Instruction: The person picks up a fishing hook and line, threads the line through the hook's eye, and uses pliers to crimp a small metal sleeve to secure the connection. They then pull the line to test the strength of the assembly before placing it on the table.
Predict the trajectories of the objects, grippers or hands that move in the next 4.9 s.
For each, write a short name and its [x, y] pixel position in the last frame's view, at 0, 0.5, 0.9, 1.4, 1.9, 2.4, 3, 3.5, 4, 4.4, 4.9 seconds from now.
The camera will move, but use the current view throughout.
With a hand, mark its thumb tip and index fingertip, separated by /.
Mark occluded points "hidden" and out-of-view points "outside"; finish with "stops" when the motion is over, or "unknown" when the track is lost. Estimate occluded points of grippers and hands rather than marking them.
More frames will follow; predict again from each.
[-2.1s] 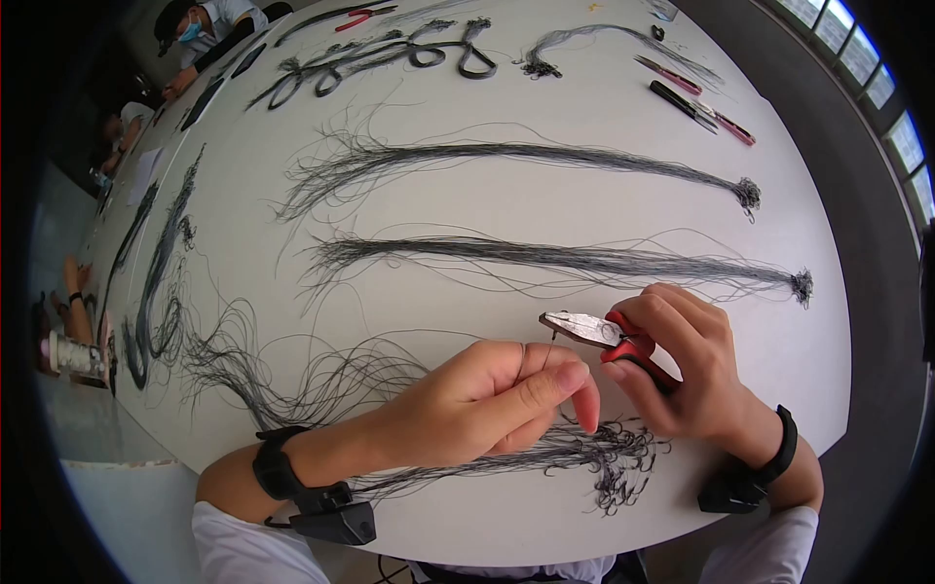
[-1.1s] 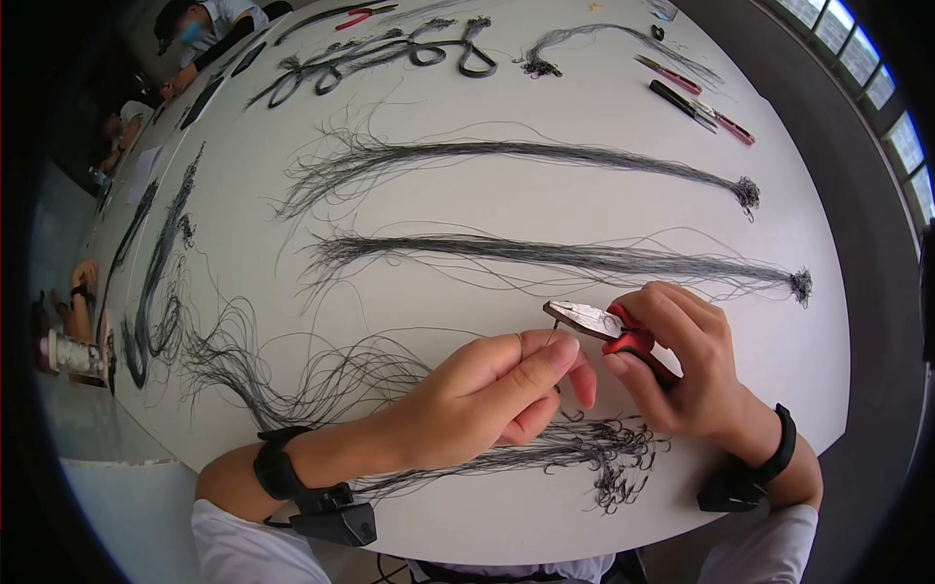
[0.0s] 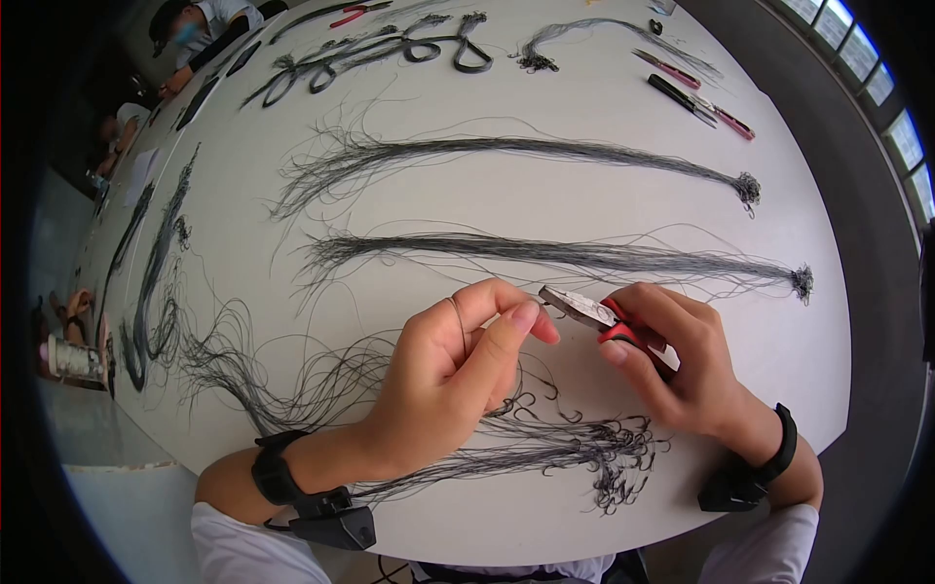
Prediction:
red and black pliers: [608, 320] [607, 320] [614, 311] [604, 320] [611, 312] [615, 306] [610, 304] [600, 347] stops
fishing hook with line: [546, 305] [544, 306] [543, 295] [542, 306] [547, 294] [552, 284] [538, 283] [594, 395] [605, 395] stops
left hand: [528, 308]/[542, 335] [528, 310]/[533, 319] [518, 308]/[531, 313] [525, 311]/[535, 315] [522, 301]/[530, 323] [516, 296]/[520, 325] [507, 285]/[517, 306] [569, 395]/[578, 399] [558, 393]/[582, 383] stops
right hand: [602, 352]/[617, 321] [600, 351]/[618, 316] [604, 342]/[622, 305] [594, 352]/[613, 314] [601, 340]/[618, 319] [610, 328]/[628, 324] [619, 330]/[628, 291] [601, 412]/[597, 390] [625, 398]/[607, 431] [625, 400]/[607, 424] [617, 401]/[612, 408]

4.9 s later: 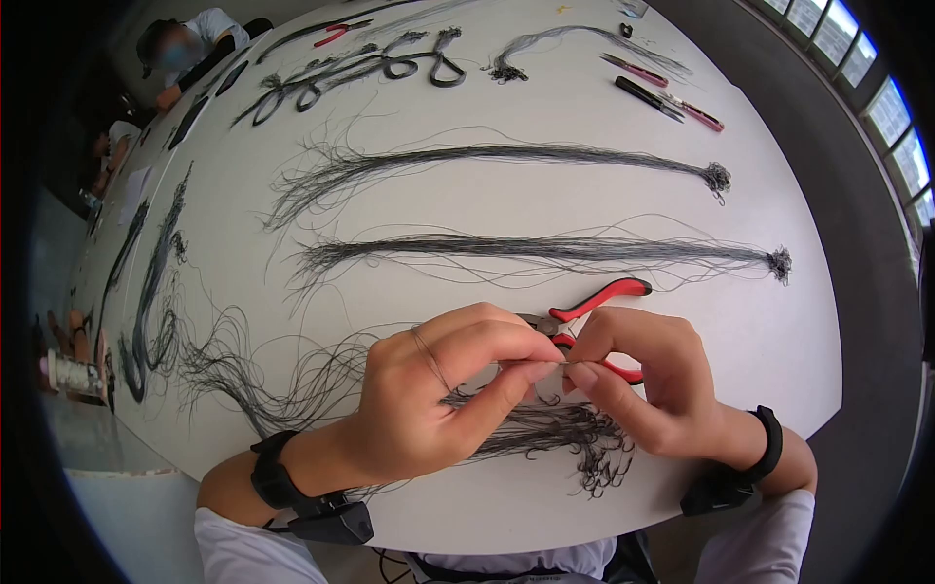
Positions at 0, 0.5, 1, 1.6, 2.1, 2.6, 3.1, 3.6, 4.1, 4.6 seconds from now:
fishing hook with line: [565, 364] [567, 374] [567, 378] [561, 372] [552, 378] [550, 364] [558, 366] stops
left hand: [526, 367]/[546, 355] [535, 376]/[553, 367] [538, 378]/[547, 374] [530, 368]/[538, 358] [531, 365]/[539, 360] [530, 364]/[530, 360] [530, 372]/[532, 363] [528, 370]/[533, 361] [531, 383]/[544, 367] [525, 371]/[532, 359]
right hand: [579, 370]/[577, 379] [577, 355]/[568, 385] [572, 366]/[570, 375] [573, 371]/[581, 366] [558, 386]/[569, 383] [564, 371]/[568, 359] [569, 366]/[560, 379] [576, 364]/[566, 369] [576, 366]/[569, 367] [577, 367]/[574, 361]

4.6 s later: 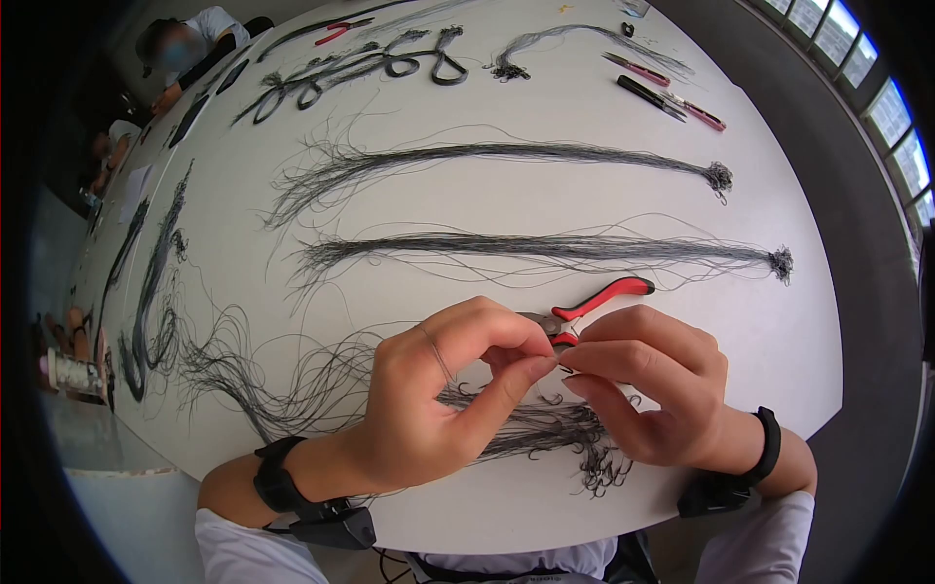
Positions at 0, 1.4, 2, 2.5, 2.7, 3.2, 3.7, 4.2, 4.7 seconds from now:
fishing hook with line: [565, 368] [564, 356] [561, 360] [554, 384] [559, 366] [543, 397] [575, 326] [618, 265] [705, 173]
left hand: [528, 370]/[535, 358] [525, 357]/[529, 350] [531, 368]/[540, 384] [576, 427]/[555, 492] [562, 393]/[545, 474] [562, 420]/[512, 511] [559, 388]/[560, 456] [390, 202]/[476, 241] [439, 221]/[418, 186]
right hand: [581, 365]/[578, 360] [584, 356]/[576, 390] [583, 358]/[572, 351] [587, 382]/[569, 369] [589, 360]/[574, 352] [567, 381]/[569, 374] [595, 334]/[603, 329] [630, 278]/[636, 280] [713, 178]/[714, 172]

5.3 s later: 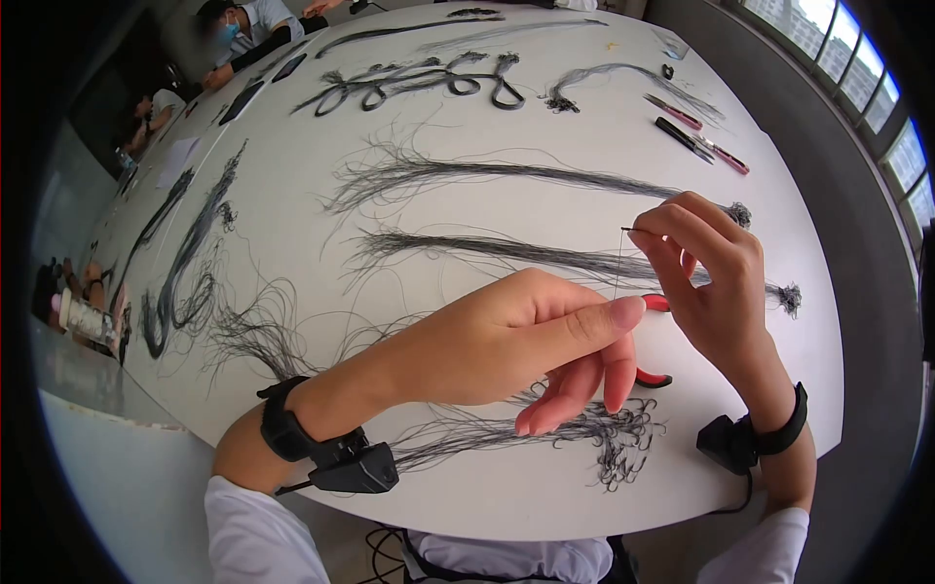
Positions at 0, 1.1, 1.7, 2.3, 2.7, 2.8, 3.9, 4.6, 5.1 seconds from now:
red and black pliers: [653, 336] [653, 336] [653, 336] [653, 336] [653, 336] [653, 336] [653, 336] [653, 336] [592, 327]
fishing hook with line: [630, 229] [659, 400] [661, 298] [614, 301] hidden hidden [590, 373] [569, 345] [542, 307]
left hand: [631, 304]/[604, 399] [613, 265]/[631, 363] [674, 406]/[610, 534] [595, 278]/[594, 409] [570, 248]/[604, 408] [524, 196]/[610, 352] [570, 366]/[578, 386] [558, 347]/[560, 353] [526, 319]/[529, 322]
right hand: [645, 238]/[650, 237] [660, 371]/[661, 383] [674, 293]/[671, 290] [610, 331]/[607, 328] [619, 323]/[617, 321] [604, 351]/[600, 345] [618, 372]/[605, 358] [585, 345]/[589, 335] [616, 346]/[632, 323]

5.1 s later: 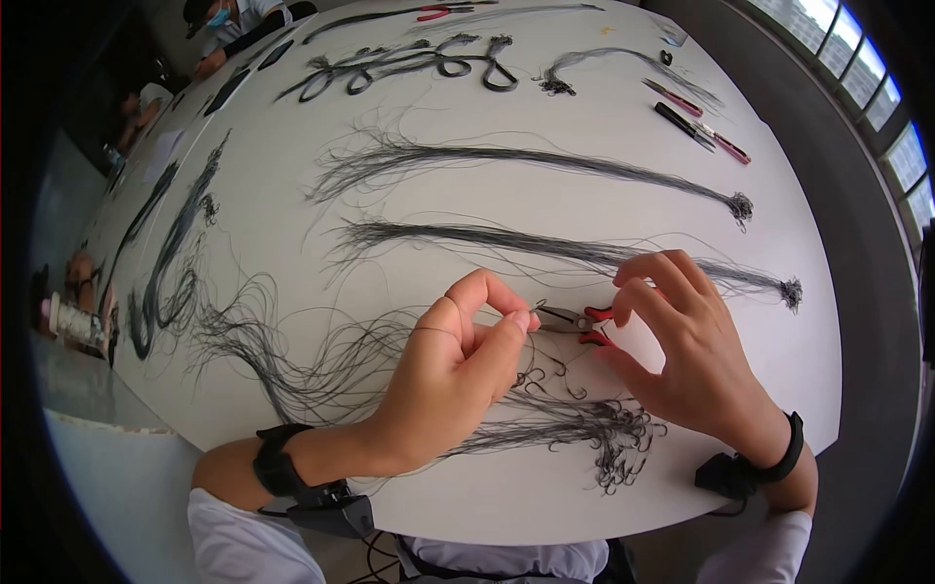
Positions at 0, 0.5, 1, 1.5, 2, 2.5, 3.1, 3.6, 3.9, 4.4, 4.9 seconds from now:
red and black pliers: [592, 326] [624, 302] [581, 328] [590, 319] [592, 329] [586, 321] [605, 312] [590, 334] [593, 338] [590, 337] [584, 334]
fishing hook with line: [538, 305] [534, 300] [525, 316] [525, 304] [534, 310] [537, 308] [535, 319] [535, 333] stops
left hand: [520, 318]/[523, 321] [518, 314]/[520, 320] [520, 325]/[519, 326] [517, 320]/[524, 324] [526, 322]/[528, 325] [527, 316]/[528, 320] [527, 344]/[526, 342] [524, 340]/[531, 340] [527, 352]/[532, 343] [528, 348]/[527, 346] [525, 353]/[524, 354]
right hand: [617, 345]/[635, 321] [631, 343]/[644, 318] [587, 370]/[613, 326] [584, 365]/[611, 306] [587, 359]/[605, 326] [579, 357]/[595, 326] [587, 363]/[609, 308] [579, 378]/[602, 325] [583, 377]/[604, 334] [582, 377]/[596, 339] [581, 372]/[592, 340]

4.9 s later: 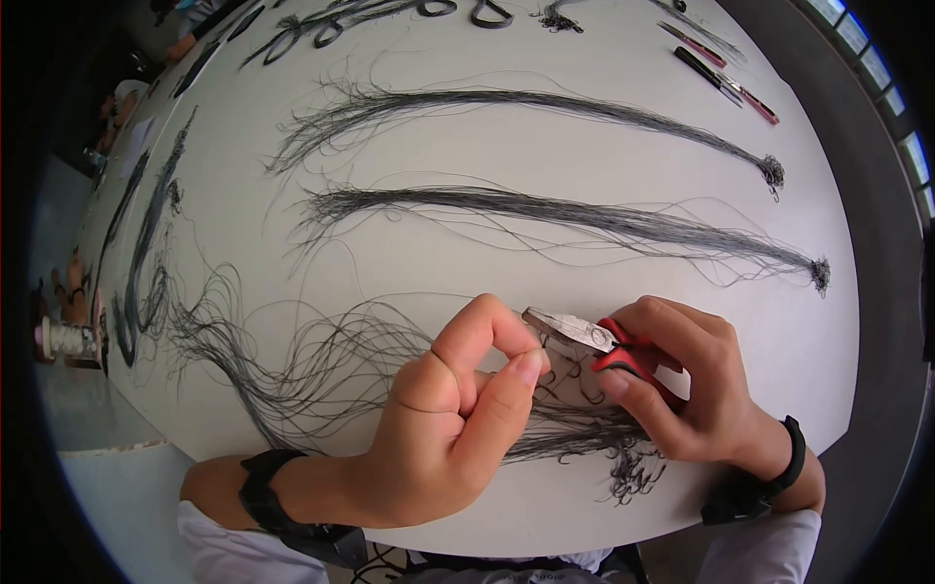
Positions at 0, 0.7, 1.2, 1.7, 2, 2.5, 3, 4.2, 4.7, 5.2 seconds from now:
red and black pliers: [609, 343] [614, 326] [614, 313] [646, 352] stops
fishing hook with line: [545, 339] [556, 315] [582, 362] [614, 426] [617, 429] [614, 436] [618, 449] stops
left hand: [530, 367]/[529, 366] [535, 340]/[536, 354] [553, 358]/[552, 373] [592, 438]/[588, 442] [576, 431]/[597, 401] [576, 430]/[608, 428] [574, 433]/[606, 444] [578, 438]/[611, 442] [571, 438]/[591, 442] [566, 437]/[590, 441]
right hand: [601, 384]/[615, 341] [618, 362]/[627, 328] [623, 346]/[644, 293] [633, 439]/[619, 437] [644, 433]/[619, 459] [633, 436]/[609, 455] [638, 442]/[622, 474] [641, 455]/[616, 482] [623, 449]/[621, 449] [623, 458]/[630, 448]

